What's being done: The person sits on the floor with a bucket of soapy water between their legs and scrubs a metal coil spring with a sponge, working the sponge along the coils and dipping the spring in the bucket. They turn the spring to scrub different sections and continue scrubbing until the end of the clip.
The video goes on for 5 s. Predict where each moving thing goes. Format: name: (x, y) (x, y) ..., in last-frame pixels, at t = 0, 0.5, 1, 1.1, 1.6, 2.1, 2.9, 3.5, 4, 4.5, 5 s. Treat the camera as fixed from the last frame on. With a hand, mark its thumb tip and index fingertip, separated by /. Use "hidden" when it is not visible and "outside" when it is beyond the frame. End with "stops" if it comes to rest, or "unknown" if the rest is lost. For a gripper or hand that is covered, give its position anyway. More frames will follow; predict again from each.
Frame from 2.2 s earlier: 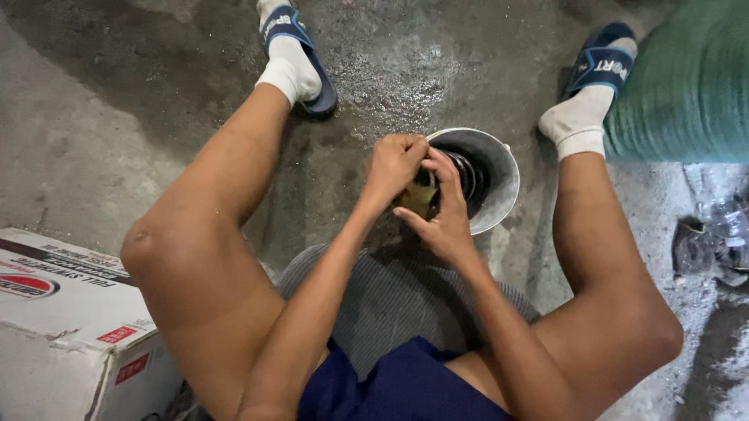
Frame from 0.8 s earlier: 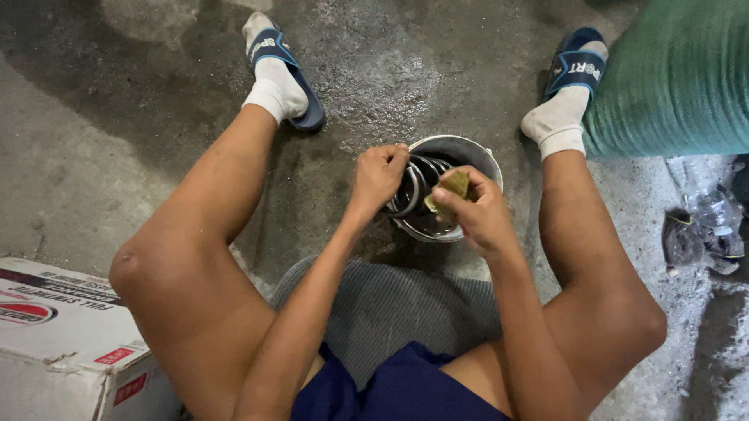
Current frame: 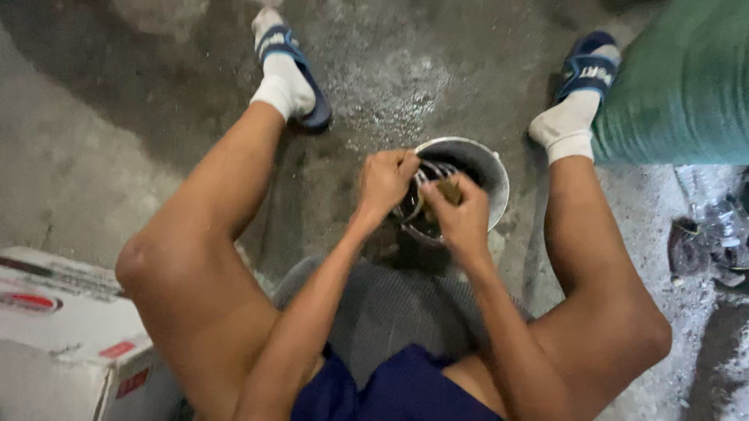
black metal coil spring: (421, 187) (414, 205) (424, 187) (420, 193) (426, 185) (417, 198) (428, 185) (431, 187) (425, 189) (432, 188) (428, 193)
yellow scouring sponge: (444, 192) (432, 174) (439, 203) (440, 183) (441, 194) (438, 174) (443, 208) (440, 217) (444, 213) (423, 233) (406, 240)
left hand: (414, 152)/(408, 164) (414, 155)/(412, 163) (419, 153)/(410, 165) (416, 155)/(409, 168) (415, 154)/(407, 169) (419, 154)/(410, 162) (414, 156)/(405, 172) (419, 153)/(410, 167) (422, 158)/(412, 170) (423, 159)/(416, 167) (428, 154)/(428, 177)
right hand: (427, 183)/(430, 191) (416, 177)/(430, 189) (423, 186)/(427, 194) (423, 183)/(428, 191) (421, 183)/(425, 189) (419, 173)/(424, 182) (422, 186)/(437, 203) (415, 197)/(440, 210) (420, 203)/(439, 217) (402, 218)/(422, 227) (400, 228)/(409, 228)

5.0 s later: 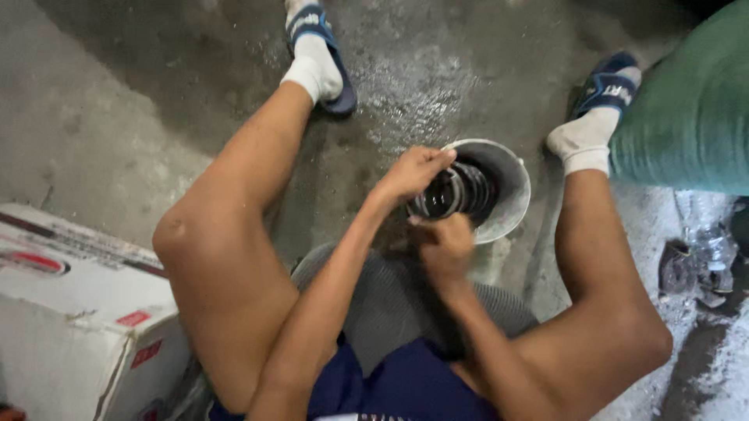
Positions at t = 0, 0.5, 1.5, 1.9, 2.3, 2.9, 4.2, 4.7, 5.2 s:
black metal coil spring: (451, 192) (449, 190) (449, 190) (461, 191) (476, 204) (472, 174) (485, 184) (455, 185) (449, 176)
yellow scouring sponge: (426, 235) (526, 205) (568, 230) (543, 214) (526, 205) (536, 193) (541, 187) hidden hidden
small white bucket: (476, 192) (476, 192) (448, 184) (471, 198) stops
left hand: (452, 153)/(447, 175) (419, 136)/(421, 137) (514, 209)/(498, 213) (445, 219)/(452, 162) (479, 228)/(482, 180) (445, 197)/(420, 159) (478, 196)/(479, 172) (438, 199)/(427, 180) (432, 197)/(417, 188)
right hand: (421, 223)/(431, 224) (516, 192)/(521, 189) (576, 212)/(569, 198) (552, 196)/(542, 187) (532, 186)/(523, 178) (568, 163)/(543, 146) (568, 157)/(547, 148) (519, 206)/(514, 196) (503, 186)/(498, 182)

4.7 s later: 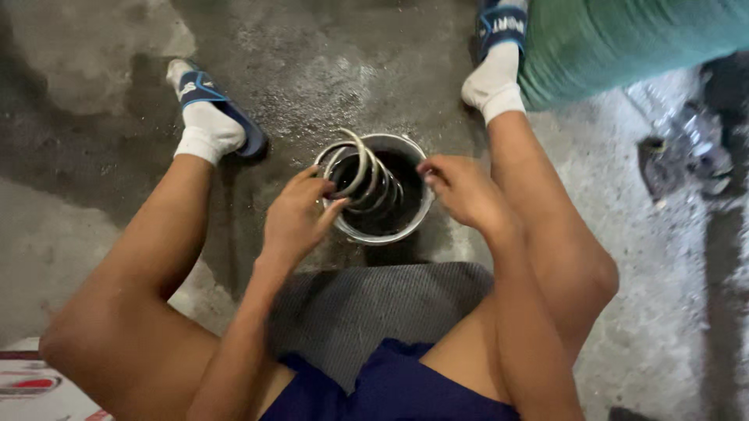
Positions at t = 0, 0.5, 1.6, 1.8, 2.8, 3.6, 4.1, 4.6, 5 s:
black metal coil spring: (363, 181) (362, 174) (360, 173) (361, 172) (338, 149) (412, 139) (392, 178) (404, 178) (398, 174)
yellow scouring sponge: hidden hidden hidden hidden (428, 202) (532, 142) hidden hidden hidden
left hand: (346, 203)/(331, 188) (343, 202)/(326, 199) (366, 198)/(357, 201) (370, 196)/(359, 200) (292, 149)/(274, 173) (291, 153)/(328, 171) (340, 175)/(331, 178) (391, 216)/(390, 207) (411, 223)/(418, 218)
right hand: (429, 177)/(423, 169) (408, 164)/(407, 161) (383, 196)/(378, 181) (388, 180)/(382, 175) (423, 153)/(414, 165) (494, 127)/(518, 131) (412, 186)/(404, 175) (409, 200)/(408, 195) (396, 189)/(395, 174)

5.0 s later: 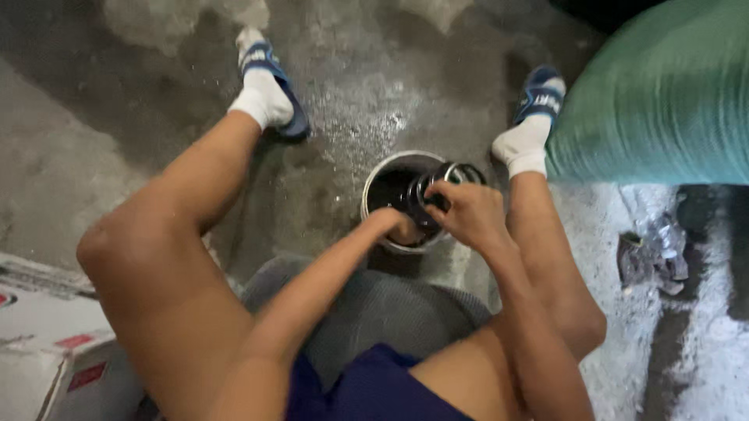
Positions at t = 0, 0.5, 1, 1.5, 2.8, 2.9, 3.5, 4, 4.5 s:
black metal coil spring: (439, 193) (464, 199) (462, 210) (457, 205) (514, 202) (509, 198) (480, 195) (439, 205) (435, 205)
yellow scouring sponge: hidden hidden hidden hidden (617, 243) (614, 243) (551, 223) (510, 209) (530, 211)
left hand: (418, 244)/(422, 242) (450, 220)/(444, 166) (445, 173)/(452, 181) (458, 236)/(462, 222) (438, 179)/(421, 142) (455, 193)/(413, 143) (363, 159)/(382, 153) (360, 198)/(341, 173) (363, 199)/(343, 176)
right hand: (428, 207)/(432, 193) (469, 225)/(485, 234) (470, 233)/(494, 250) (464, 229)/(488, 240) (582, 218)/(601, 247) (574, 217)/(594, 244) (553, 212)/(579, 235) (524, 186)/(520, 186) (541, 195)/(556, 188)

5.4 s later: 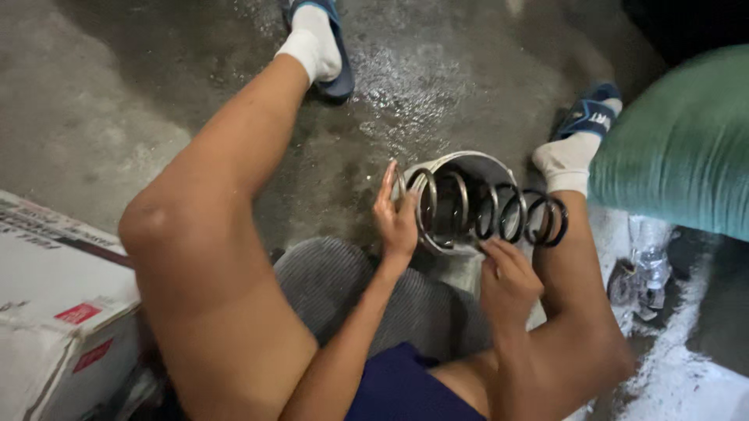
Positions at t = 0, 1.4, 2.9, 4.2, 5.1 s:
black metal coil spring: (482, 210) (483, 203) (463, 199) (472, 214) (491, 218)
yellow scouring sponge: (488, 250) hidden (470, 243) (447, 216) (419, 212)
left hand: (412, 187)/(393, 166) (407, 183)/(390, 153) (393, 184)/(382, 164) (456, 245)/(438, 207) (420, 215)/(416, 190)
right hand: (494, 252)/(490, 239) (423, 199)/(420, 200) (491, 232)/(493, 221) (470, 176)/(472, 166) (430, 175)/(440, 160)

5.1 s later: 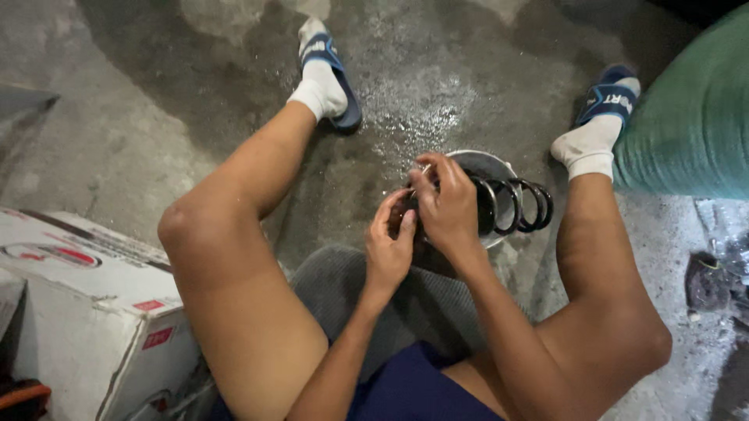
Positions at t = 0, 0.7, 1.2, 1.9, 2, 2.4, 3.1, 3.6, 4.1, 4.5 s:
yellow scouring sponge: (410, 208) (398, 202) (402, 213) (403, 227) (402, 223) (399, 190) (395, 200) (367, 208) (399, 215) (389, 214)
left hand: (412, 211)/(406, 189) (393, 204)/(386, 194) (381, 207)/(386, 194) (383, 213)/(410, 203) (390, 219)/(403, 208) (403, 189)/(391, 171) (402, 214)/(402, 217) (371, 210)/(380, 212) (396, 207)/(393, 212) (395, 211)/(407, 208)
right hand: (414, 173)/(421, 159) (450, 197)/(457, 179) (418, 220)/(421, 203) (426, 207)/(435, 186) (428, 199)/(427, 183) (422, 194)/(414, 188) (427, 201)/(421, 193) stops

